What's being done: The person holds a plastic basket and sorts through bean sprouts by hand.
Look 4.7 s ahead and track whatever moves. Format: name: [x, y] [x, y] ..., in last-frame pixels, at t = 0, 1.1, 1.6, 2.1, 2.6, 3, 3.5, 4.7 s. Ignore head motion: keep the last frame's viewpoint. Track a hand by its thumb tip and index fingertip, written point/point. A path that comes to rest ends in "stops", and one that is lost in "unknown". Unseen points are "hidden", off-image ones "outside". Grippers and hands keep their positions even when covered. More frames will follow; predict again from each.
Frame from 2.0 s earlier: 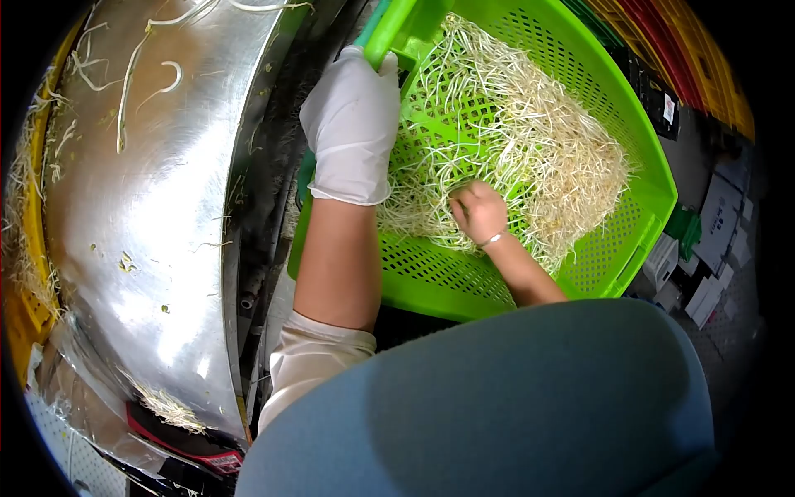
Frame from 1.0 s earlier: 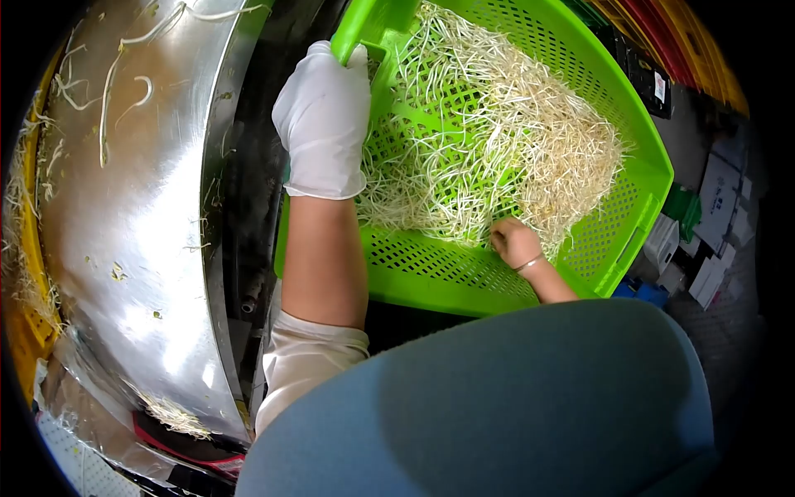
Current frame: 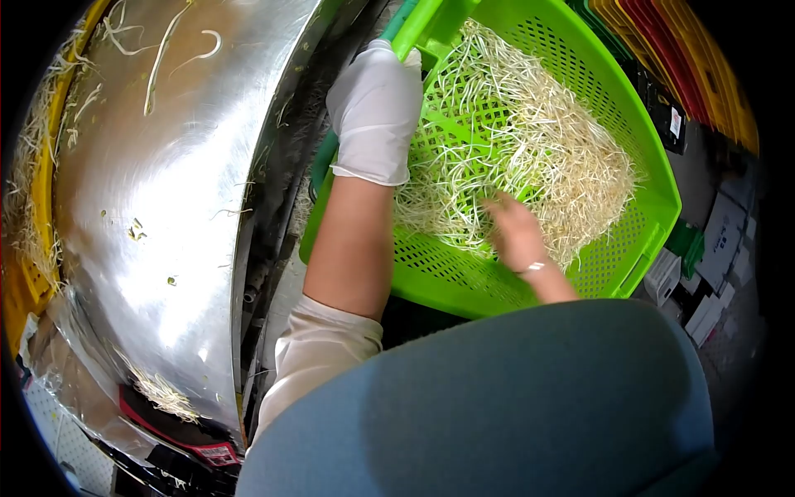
green plastic basket: [507, 155] [503, 153] [502, 152] [505, 153] [526, 155] stops
pile of bean sprouts: [537, 149] [537, 147] [534, 145] [538, 149] [553, 150] [557, 148] [556, 146] [569, 142]
right hand: [500, 225]/[486, 201] [464, 189]/[463, 180] [570, 219]/[571, 212] [545, 188]/[563, 155] [509, 165]/[523, 138] [512, 147]/[515, 120] [514, 135]/[519, 120] [662, 286]/[664, 289]

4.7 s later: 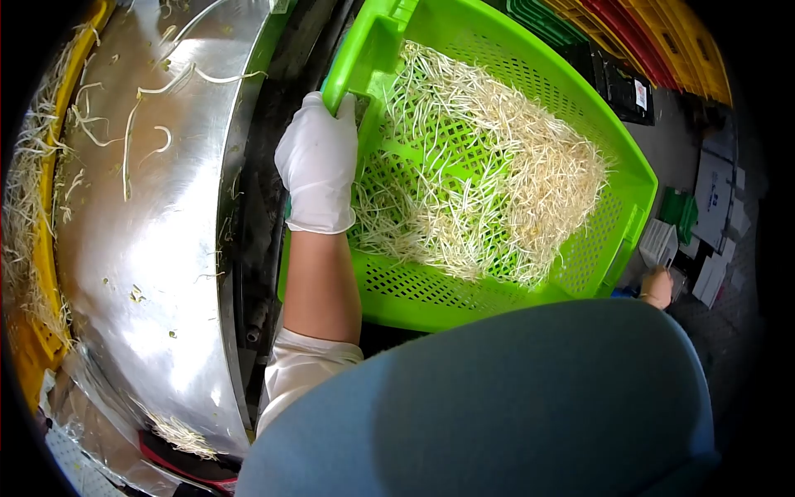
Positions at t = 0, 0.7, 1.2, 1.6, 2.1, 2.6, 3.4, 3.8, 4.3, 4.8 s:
green plastic basket: [470, 168] [467, 168] [468, 173] [468, 176] [456, 169] [451, 171] [458, 175] [477, 174] stops
right hand: [649, 265]/[653, 267] [463, 152]/[470, 151] [660, 267]/[663, 269] [453, 214]/[451, 180] [429, 249]/[426, 231] [420, 198]/[424, 192] [528, 203]/[529, 198] [584, 261]/[588, 244] [435, 256]/[439, 220] [473, 247]/[475, 233]

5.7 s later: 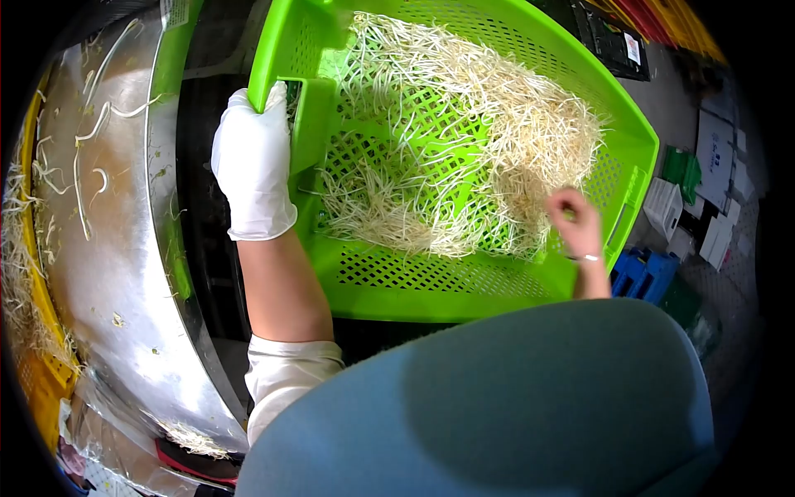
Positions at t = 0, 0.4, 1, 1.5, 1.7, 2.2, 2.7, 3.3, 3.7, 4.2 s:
green plastic basket: [446, 144] [449, 147] [450, 145] [441, 137] [434, 128] [423, 119] [416, 113] [395, 111] [416, 115] [405, 103]
pile of bean sprouts: [498, 121] [502, 123] [500, 119] [496, 113] [488, 110] [478, 107] [473, 105] [464, 107] [459, 108] [469, 106]
left hand: [276, 87]/[260, 103] [277, 87]/[259, 101] [280, 87]/[261, 101] [277, 89]/[261, 104] [278, 91]/[262, 107] [278, 92]/[258, 108] [277, 89]/[258, 109] [281, 85]/[261, 107] [280, 90]/[261, 108] [291, 63]/[272, 84]
right hand: [549, 207]/[548, 200] [631, 237]/[634, 215] [497, 193]/[499, 192] [572, 171]/[579, 145] [459, 79]/[466, 45] [442, 78]/[448, 49] [370, 79]/[375, 64] [362, 67]/[367, 62] [658, 135]/[659, 133] [382, 88]/[372, 70]

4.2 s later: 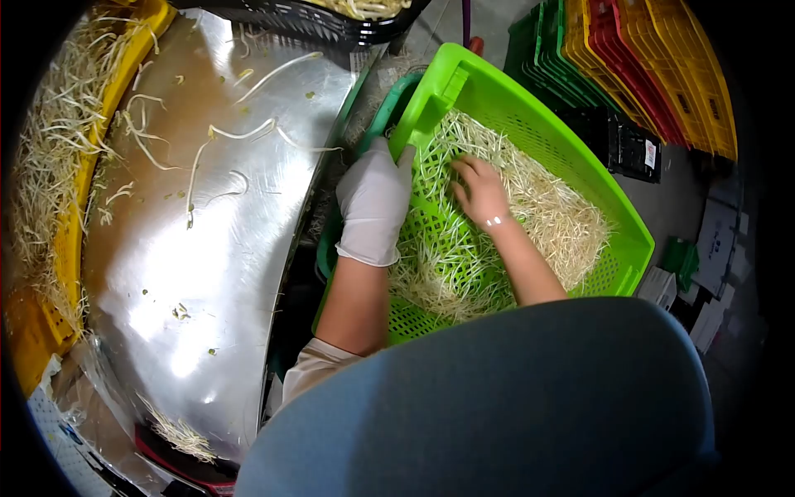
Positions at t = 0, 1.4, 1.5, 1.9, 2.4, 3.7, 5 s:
left hand: [411, 150]/[385, 157] [408, 148]/[382, 153] [408, 153]/[381, 156] [393, 166]/[373, 162] [403, 154]/[378, 154] [390, 167]/[379, 162] [394, 169]/[381, 158]
right hand: [458, 182]/[455, 164] [634, 306]/[648, 302] [598, 271]/[608, 261] [483, 164]/[486, 162] [638, 291]/[647, 282] [523, 209]/[533, 184] [481, 225]/[491, 192]

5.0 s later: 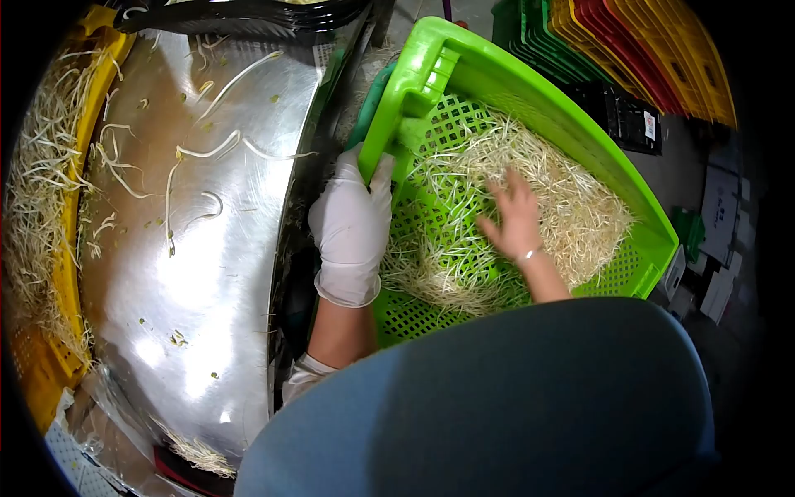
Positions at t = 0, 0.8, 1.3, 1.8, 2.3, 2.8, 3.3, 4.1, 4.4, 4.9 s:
green plastic basket: [489, 194] [491, 203] [497, 204] [500, 203] [501, 205] [497, 204] [493, 207] [497, 216] [497, 211] [493, 207]
left hand: [382, 166]/[367, 156] [381, 163]/[360, 166] [385, 159]/[364, 165] [388, 157]/[371, 158] [382, 157]/[365, 163] [389, 155]/[370, 160] [377, 154]/[372, 152] [396, 150]/[368, 156] [395, 155]/[359, 156] [389, 155]/[362, 159]
right hand: [482, 214]/[489, 179] [503, 202]/[512, 172] [460, 201]/[464, 171] [491, 258]/[495, 237] [431, 253]/[434, 224] [481, 221]/[485, 210] [562, 230]/[565, 224] [478, 204]/[479, 199] [486, 203]/[487, 199] [679, 298]/[685, 296]

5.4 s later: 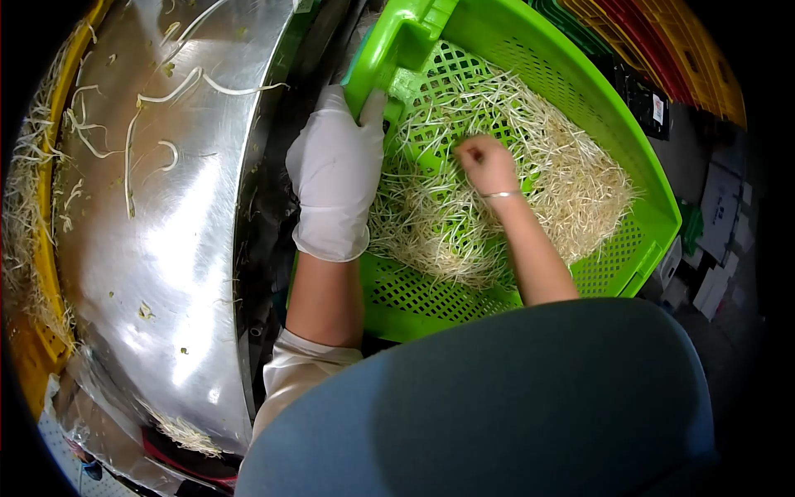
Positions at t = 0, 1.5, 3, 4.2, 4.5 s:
green plastic basket: [489, 166] [491, 178] stops
right hand: [456, 152]/[459, 147] [480, 220]/[481, 216] [471, 208]/[468, 186] [492, 236]/[492, 235] [469, 208]/[475, 205]

